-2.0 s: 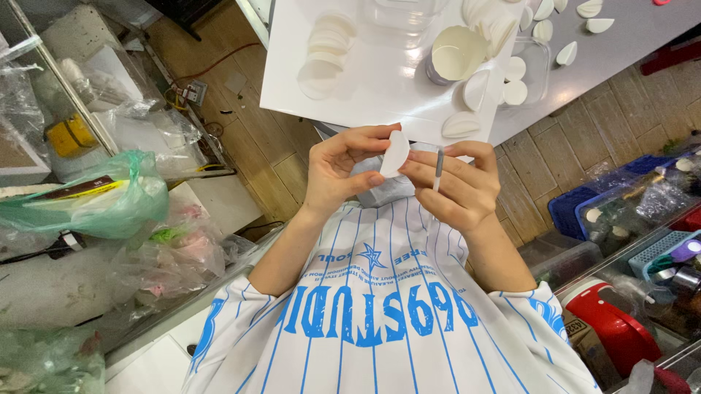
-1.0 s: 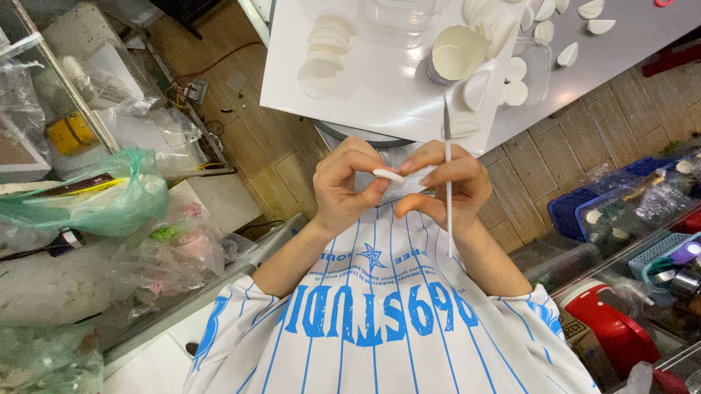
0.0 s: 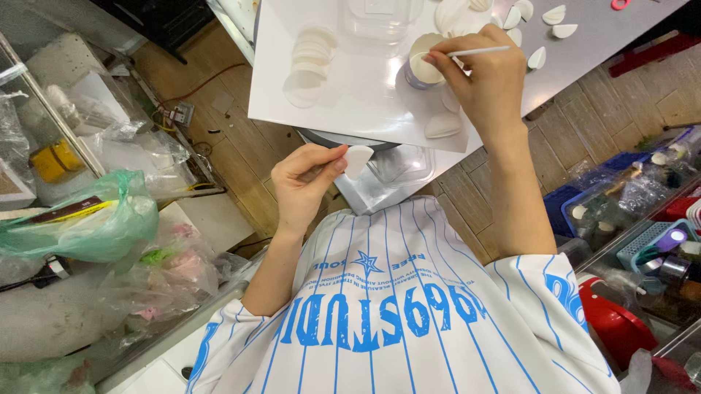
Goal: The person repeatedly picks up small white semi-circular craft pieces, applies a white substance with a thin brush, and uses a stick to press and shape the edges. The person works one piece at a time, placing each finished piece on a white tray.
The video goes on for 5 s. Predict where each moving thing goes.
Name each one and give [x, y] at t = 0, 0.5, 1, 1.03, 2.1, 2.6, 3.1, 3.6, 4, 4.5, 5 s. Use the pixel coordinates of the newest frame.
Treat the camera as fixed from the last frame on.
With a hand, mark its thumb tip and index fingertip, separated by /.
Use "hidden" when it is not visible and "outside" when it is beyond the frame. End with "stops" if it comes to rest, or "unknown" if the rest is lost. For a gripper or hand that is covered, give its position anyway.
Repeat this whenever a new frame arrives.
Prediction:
thin white brush: [466, 54] [494, 139] [453, 188] [452, 192] [445, 173] [423, 181] [434, 173] [433, 184] [442, 178] [438, 180] [427, 183]
white semicircular craft piece: [357, 160] [346, 160] [355, 167] [355, 167] [399, 172] [371, 177] [377, 163] [377, 180] [385, 172] [378, 167] [374, 163]
white semicircular craft piece: [303, 88] [303, 88] [303, 88] [303, 88] [288, 97] [361, 155] [357, 154] [362, 161] [367, 163] stops
left hand: [343, 162]/[343, 149] [335, 159]/[341, 141] [344, 163]/[350, 148] [343, 163]/[350, 147] [292, 101]/[285, 87] [347, 160]/[350, 155] [348, 155]/[347, 157] [355, 159]/[350, 165] [357, 166]/[354, 169] [359, 172]/[358, 175] [363, 168]/[360, 152]
right hand: [433, 54]/[438, 52] [438, 107]/[435, 100] [417, 182]/[407, 163] [415, 187]/[403, 170] [409, 173]/[412, 163] [383, 175]/[386, 159] [388, 164]/[392, 155] [389, 177]/[395, 167] [397, 170]/[404, 162] [390, 163]/[394, 157] [380, 172]/[390, 166]

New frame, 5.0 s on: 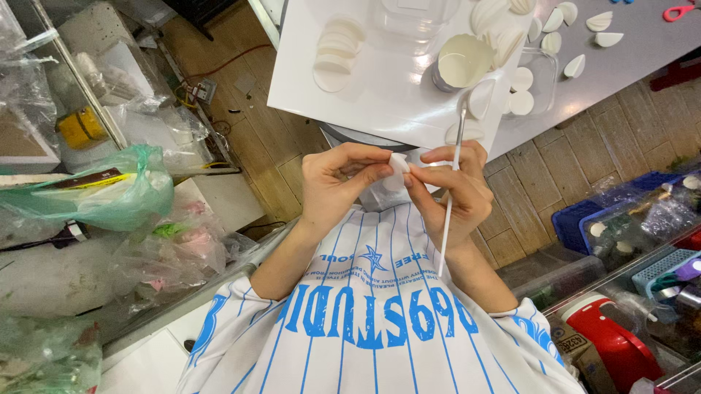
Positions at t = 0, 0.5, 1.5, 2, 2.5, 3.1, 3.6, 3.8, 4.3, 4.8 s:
white semicircular craft piece: [400, 165] [390, 184] [397, 190] [401, 191] [401, 196] [411, 197] [410, 195] [409, 190] [409, 194] outside
white semicircular craft piece: [395, 163] [389, 181] [397, 186] [399, 188] [399, 193] [395, 196] [395, 194] [395, 190] [394, 193] outside
left hand: [388, 168]/[386, 152] [397, 186]/[392, 173] [399, 199]/[396, 173] [407, 213]/[398, 172] [390, 182]/[400, 167] [406, 227]/[403, 170] [390, 220]/[403, 166] [391, 234]/[397, 166] [401, 228]/[397, 170] [348, 16]/outside
right hand: [404, 174]/[416, 169] [392, 201]/[413, 181] [411, 187]/[422, 180] [412, 186]/[423, 179] [413, 189]/[425, 179] [422, 213]/[434, 188] [425, 211]/[434, 185] [424, 207]/[432, 183] [424, 199]/[427, 183] [442, 176]/[425, 179]

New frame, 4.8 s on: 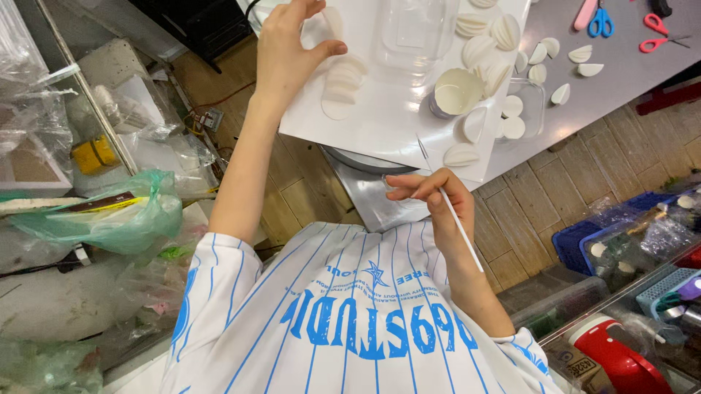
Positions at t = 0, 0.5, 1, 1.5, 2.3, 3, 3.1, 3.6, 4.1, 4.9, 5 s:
thin white brush: [449, 204] [442, 188] [439, 190] [434, 184] [440, 181] [451, 185] [452, 186] [439, 187] [503, 38] [493, 206] [492, 205]
white semicircular craft piece: [338, 103] [338, 103] [338, 103] [315, 98] [390, 178] [396, 185] [396, 186] [379, 180] [367, 176] [387, 197] [386, 197]
left hand: [348, 45]/outside [339, 102]/[336, 76] [331, 101]/[324, 89] [332, 102]/[320, 86] [370, 171]/[375, 154] [389, 206]/[386, 179] [392, 205]/[385, 174] [367, 199]/[373, 169] [352, 190]/[359, 170] [359, 199]/[381, 186] [359, 201]/[381, 186]
right hand: [435, 194]/[421, 197] [430, 180]/[415, 184] [425, 181]/[412, 186] [415, 171]/[405, 178] [414, 172]/[405, 170] [409, 177]/[413, 166] [409, 178]/[413, 165] [412, 187]/[406, 171] [468, 40]/[481, 46] [444, 231]/[420, 197] [446, 231]/[420, 199]

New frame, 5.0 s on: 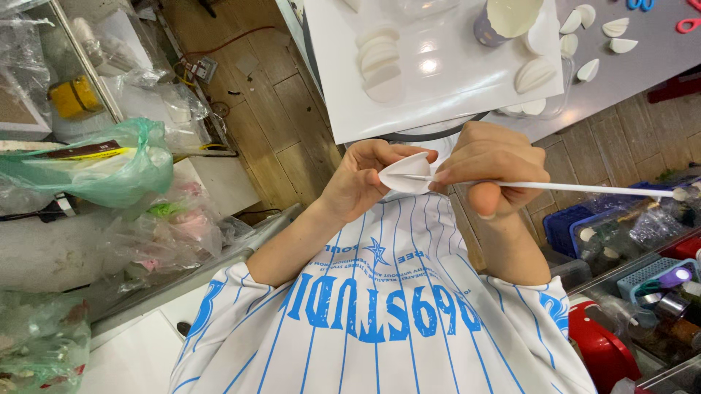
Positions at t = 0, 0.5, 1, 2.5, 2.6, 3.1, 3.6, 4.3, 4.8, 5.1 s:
thin white brush: [533, 186] [554, 178] [563, 10] [505, 180] [475, 148] [455, 174] [456, 178] [465, 149] [460, 141] [461, 139]
white semicircular craft piece: [406, 174] [403, 170] [359, 154] [394, 163] [405, 172] [413, 168] [414, 171] [410, 136] [405, 126] [406, 124]
white semicircular craft piece: [382, 82] [382, 82] [382, 82] [382, 82] [382, 82] [382, 82] [375, 76] [365, 101] [398, 122] [399, 120]
left hand: [374, 177]/[398, 163] [369, 172]/[393, 159] [351, 185]/[327, 107] [381, 175]/[400, 137] [394, 189]/[398, 146] [371, 109]/[374, 79] [369, 99]/[370, 73] [372, 95]/[362, 103] [393, 122]/[383, 132] [394, 123]/[384, 134]
right hand: [482, 212]/[446, 177] [480, 188]/[462, 161] [535, 1]/[529, 17] [448, 169]/[431, 158] [456, 155]/[442, 142] [421, 169]/[427, 166] [423, 172]/[430, 169] [422, 137]/[441, 137] [416, 127]/[437, 128] [416, 125]/[437, 126]

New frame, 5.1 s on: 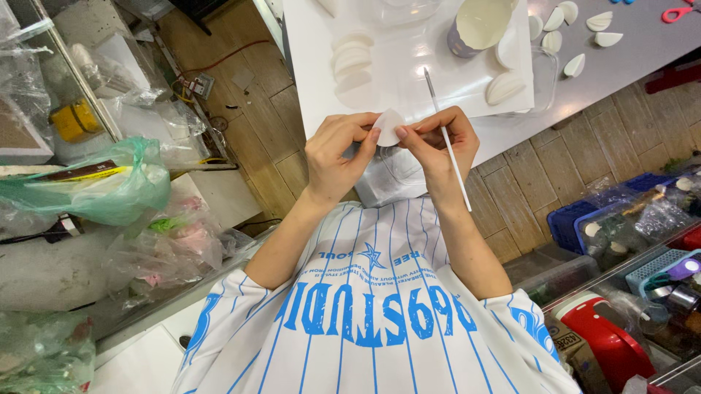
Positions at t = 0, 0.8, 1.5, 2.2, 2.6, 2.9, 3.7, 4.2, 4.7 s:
thin white brush: [447, 140] [434, 150] [440, 141] [442, 106] [438, 115] [435, 114] [439, 131] [433, 141] [438, 149]
white semicircular craft piece: [391, 128] [385, 145] [390, 140] [395, 103] stops
white semicircular craft piece: [382, 125] [379, 146] [384, 142] [393, 108] stops
white semicircular craft piece: [353, 82] [353, 82] [353, 82] [353, 82] [353, 82] [349, 72] [380, 128] [387, 133] [391, 150]
left hand: [378, 128]/[369, 139] [379, 140]/[357, 119] [374, 136]/[368, 126] [351, 93]/[346, 86] [349, 90]/[346, 88] [350, 89]/[341, 68] [372, 121]/[370, 105] [386, 128]/[385, 96] [370, 141]/[374, 123]
right hand: [402, 128]/[422, 129] [392, 146]/[414, 151] [404, 126]/[430, 136] [413, 97]/[423, 96] [410, 102]/[419, 101] [406, 105]/[415, 102] [409, 121]/[405, 106] [400, 139]/[400, 129] [415, 150]/[407, 140]

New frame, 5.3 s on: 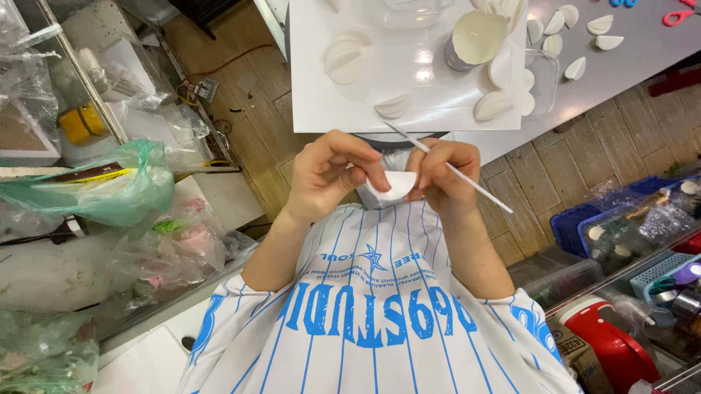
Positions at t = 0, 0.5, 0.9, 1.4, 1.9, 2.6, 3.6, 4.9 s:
thin white brush: [449, 166] [441, 167] [446, 164] [464, 160] [461, 163] [444, 192] [514, 38] [505, 197]
white semicircular craft piece: [392, 185] [391, 179] [406, 168] [407, 166] [404, 177] [409, 175] [364, 161] [388, 171]
left hand: [369, 174]/[374, 158] [378, 187]/[383, 167] [390, 166]/[385, 159] [388, 198]/[383, 174] [392, 197]/[380, 170] [391, 196]/[401, 163] [343, 170]/[355, 150] [354, 166]/[382, 163]
right hand: [440, 172]/[426, 179] [406, 169]/[409, 166] [408, 171]/[418, 153] [421, 157]/[424, 151] [419, 170]/[418, 151] [399, 181]/[413, 182] [482, 33]/[491, 32] [461, 207]/[443, 178]

